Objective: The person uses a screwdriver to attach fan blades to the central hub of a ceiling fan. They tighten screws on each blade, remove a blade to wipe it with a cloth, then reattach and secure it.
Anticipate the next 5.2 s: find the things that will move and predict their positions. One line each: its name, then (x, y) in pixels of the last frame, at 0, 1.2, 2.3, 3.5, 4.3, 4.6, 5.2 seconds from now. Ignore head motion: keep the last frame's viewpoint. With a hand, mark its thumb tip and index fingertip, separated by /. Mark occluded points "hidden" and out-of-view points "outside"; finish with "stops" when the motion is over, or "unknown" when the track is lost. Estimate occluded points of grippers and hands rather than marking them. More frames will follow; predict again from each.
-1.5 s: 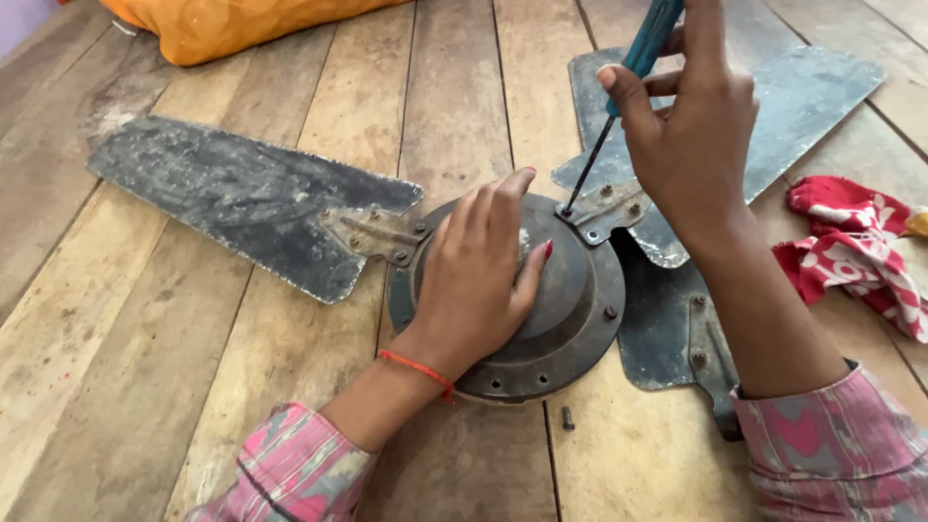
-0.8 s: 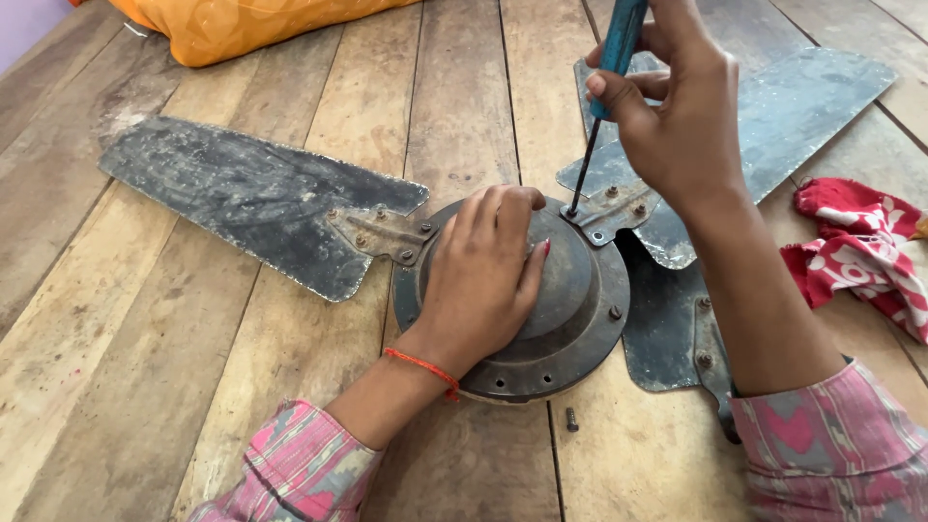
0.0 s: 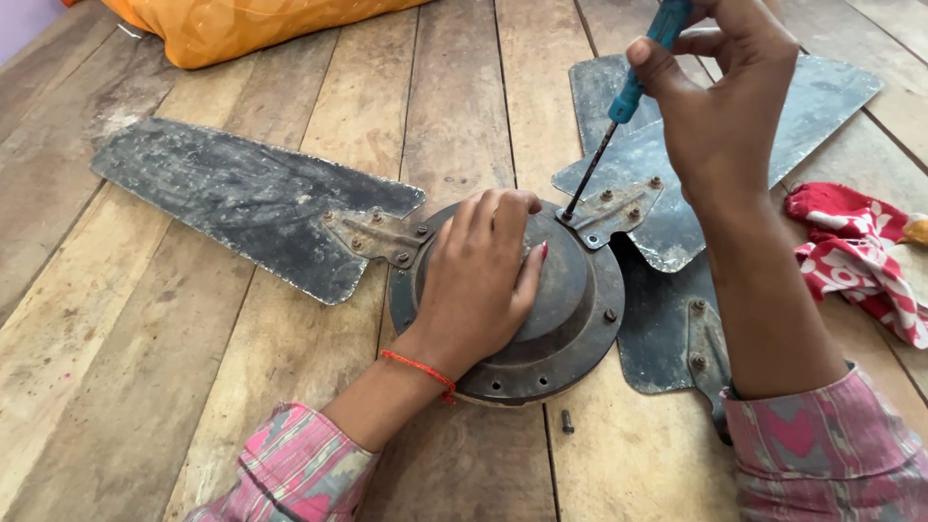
teal-handled screwdriver: (629, 96) (629, 83) (630, 82) (641, 84) (628, 75) stops
right hand: (626, 46)/(655, 11) (634, 40)/outside (608, 51)/outside (648, 8)/outside (642, 34)/outside (641, 39)/outside (637, 49)/outside

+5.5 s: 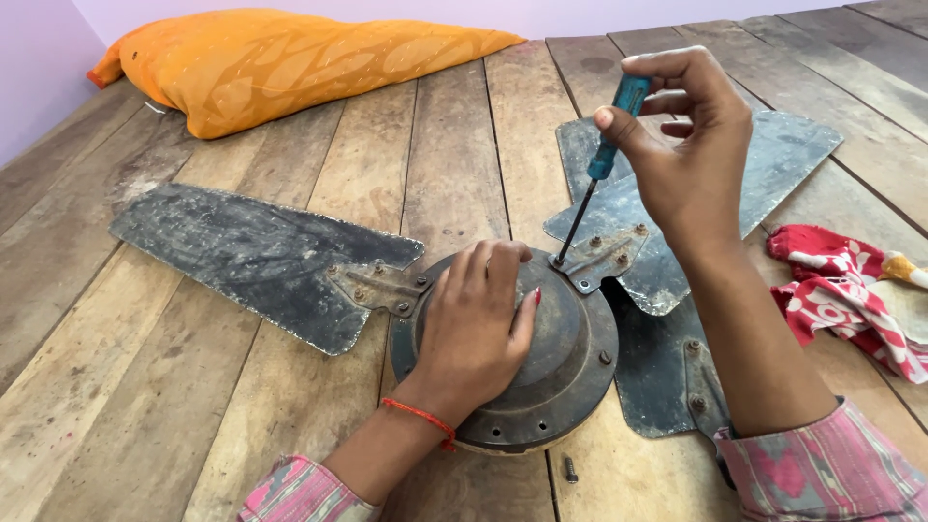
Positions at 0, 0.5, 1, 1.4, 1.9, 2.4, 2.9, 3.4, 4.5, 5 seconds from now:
right hand: (591, 112)/(625, 76) (591, 104)/(638, 77) (580, 119)/(616, 77) (597, 109)/(620, 76) (610, 103)/(627, 59) (604, 99)/(617, 53) (588, 104)/(604, 68) (595, 100)/(607, 52) (603, 114)/(616, 67) (608, 103)/(633, 62)

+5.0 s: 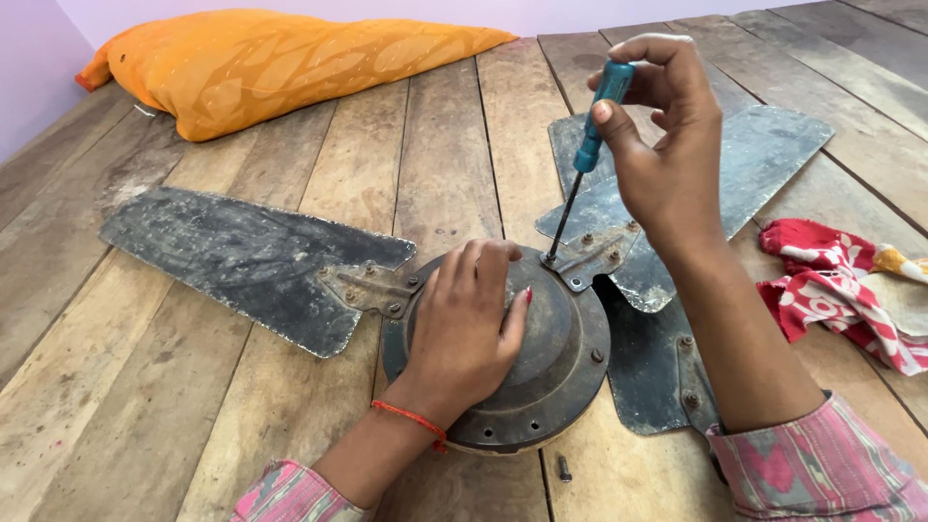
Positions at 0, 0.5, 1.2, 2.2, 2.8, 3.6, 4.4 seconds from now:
teal-handled screwdriver: (589, 149) (590, 146) (581, 144) (581, 145) (578, 150) (570, 237) (565, 233)
right hand: (592, 104)/(616, 63) (587, 100)/(613, 54) (587, 97)/(591, 52) (576, 108)/(596, 65) (569, 116)/(595, 70) (545, 270)/(557, 244) (546, 263)/(557, 245)

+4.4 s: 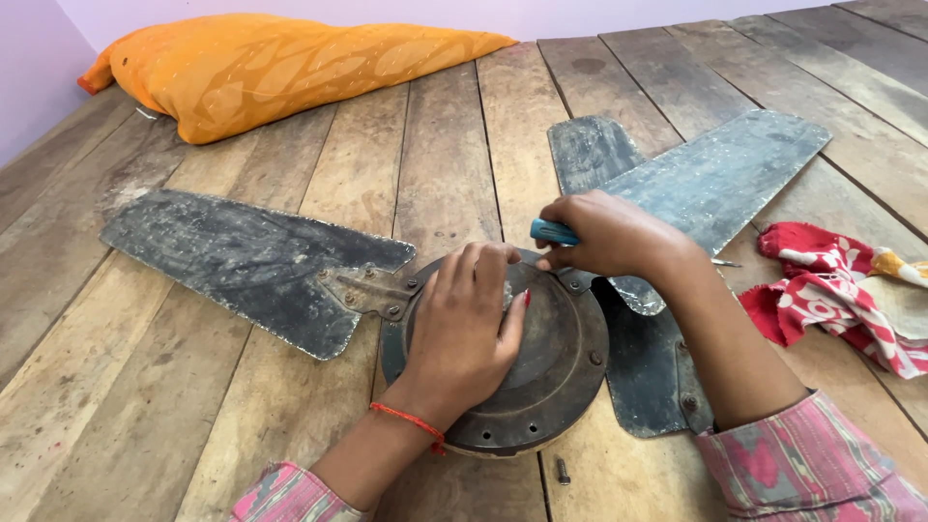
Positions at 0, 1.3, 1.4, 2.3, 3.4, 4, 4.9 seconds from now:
teal-handled screwdriver: (563, 235) (625, 377) (599, 441) (556, 481) (685, 274) (712, 243) (816, 249)
worn grey fan blade: (708, 184) (708, 184) (708, 184) (708, 184) (708, 184) (677, 201) (699, 172)
small dark screw: (548, 265) hidden hidden hidden (527, 455) stops
left hand: (519, 298)/(511, 257) (523, 297)/(514, 262) (522, 298)/(513, 261) (521, 300)/(512, 261) (516, 310)/(493, 253) stops
right hand: (543, 265)/(554, 246) (609, 410)/(580, 368) (612, 439)/(573, 427) (595, 473)/(571, 468) (670, 306)/(686, 297) (677, 248)/(707, 253) (773, 210)/(780, 179)

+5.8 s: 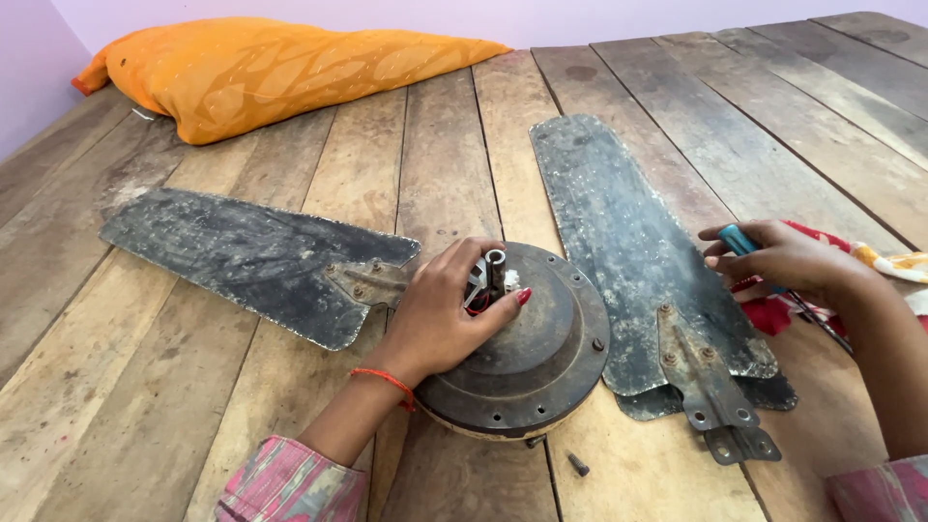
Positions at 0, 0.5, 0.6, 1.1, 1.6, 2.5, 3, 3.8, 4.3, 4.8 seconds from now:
teal-handled screwdriver: (766, 273) (719, 202) (685, 215) (614, 278) (634, 264) (686, 200) (643, 151) (459, 193) (467, 191) (458, 190)
round metal fan hub: (505, 336) (503, 337) (504, 339) (511, 336) (542, 329) (552, 326) stops
worn dark fan blade: (260, 261) (260, 261) (260, 261) (261, 261) (243, 294) stops
left hand: (525, 298)/(499, 251) (520, 295)/(498, 257) (519, 296)/(497, 260) (529, 290)/(498, 265) (563, 275)/(527, 267) (511, 266)/(494, 233) (428, 361)/(416, 286) (397, 334)/(412, 293) stops
right hand: (714, 269)/(702, 244) (690, 210)/(684, 179) (660, 222)/(649, 193) (576, 292)/(575, 268) (600, 279)/(588, 264) (670, 215)/(658, 161) (624, 132)/(669, 74) (417, 195)/(454, 147) (426, 187)/(464, 139) (435, 190)/(455, 97)

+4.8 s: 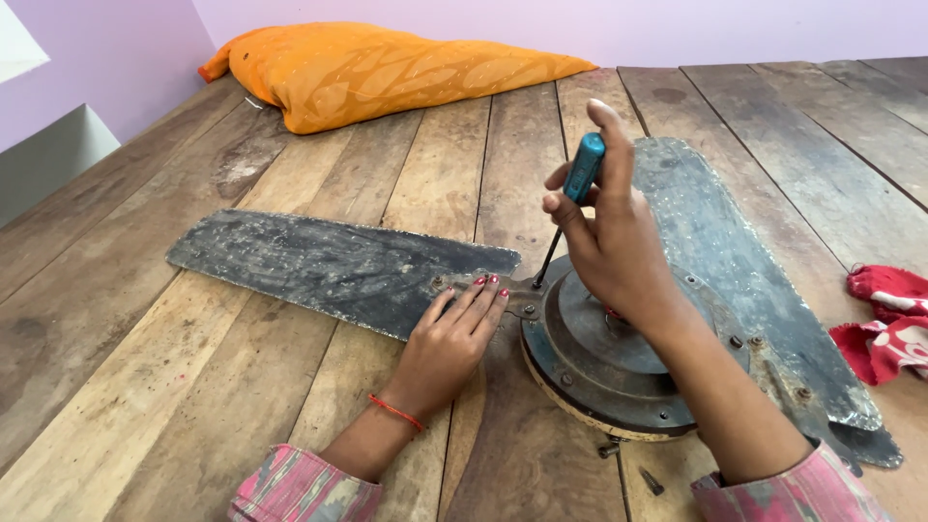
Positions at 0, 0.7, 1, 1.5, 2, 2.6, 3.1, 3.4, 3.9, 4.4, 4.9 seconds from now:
teal-handled screwdriver: (573, 196) (550, 192) (562, 188) (567, 191) (579, 192) (582, 191) (572, 189) (563, 192) (564, 190) (570, 194) (571, 192)
right hand: (548, 193)/(587, 109) (526, 191)/(547, 118) (561, 180)/(581, 97) (558, 165)/(577, 121) (578, 162)/(594, 129) (587, 164)/(600, 127) (564, 166)/(576, 114) (561, 168)/(563, 123) (575, 164)/(593, 99) (568, 168)/(583, 132) (564, 171)/(576, 124)

